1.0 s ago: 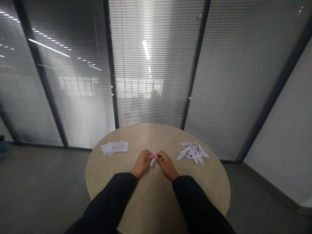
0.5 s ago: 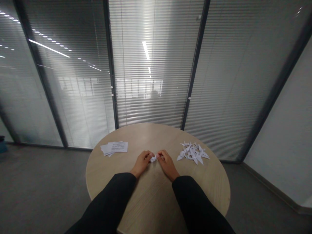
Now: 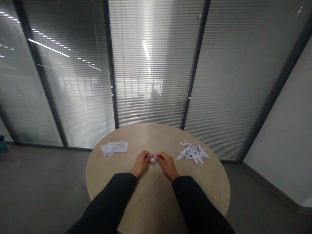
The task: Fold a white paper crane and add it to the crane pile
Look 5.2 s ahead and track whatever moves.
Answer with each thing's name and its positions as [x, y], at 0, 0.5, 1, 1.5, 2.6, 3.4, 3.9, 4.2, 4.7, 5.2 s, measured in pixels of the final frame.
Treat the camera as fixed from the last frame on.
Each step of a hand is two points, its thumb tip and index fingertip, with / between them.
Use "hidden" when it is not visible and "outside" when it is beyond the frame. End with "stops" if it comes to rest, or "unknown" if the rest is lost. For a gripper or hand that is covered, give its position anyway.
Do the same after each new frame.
white paper crane: [153, 159] [152, 160] [154, 160] [153, 161] [152, 159] [186, 148] hidden hidden hidden hidden
left hand: [153, 154]/[152, 158] [153, 154]/[152, 157] [157, 157]/[155, 158] [157, 158]/[155, 159] [156, 162]/[155, 155] [154, 162]/[152, 151] [154, 162]/[152, 152] [154, 162]/[152, 152] [153, 162]/[152, 152] [147, 155]/[149, 152]
right hand: [155, 156]/[155, 158] [155, 157]/[154, 157] [156, 156]/[156, 159] [157, 156]/[155, 159] [156, 155]/[156, 157] [183, 144]/[182, 145] unknown

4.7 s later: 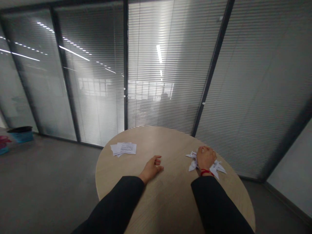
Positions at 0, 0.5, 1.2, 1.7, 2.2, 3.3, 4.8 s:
left hand: [162, 169]/[161, 158] [156, 161]/[158, 157] [163, 169]/[161, 161] unknown
right hand: [202, 148]/[202, 148] [180, 154]/[177, 156] [163, 170]/[163, 161] unknown

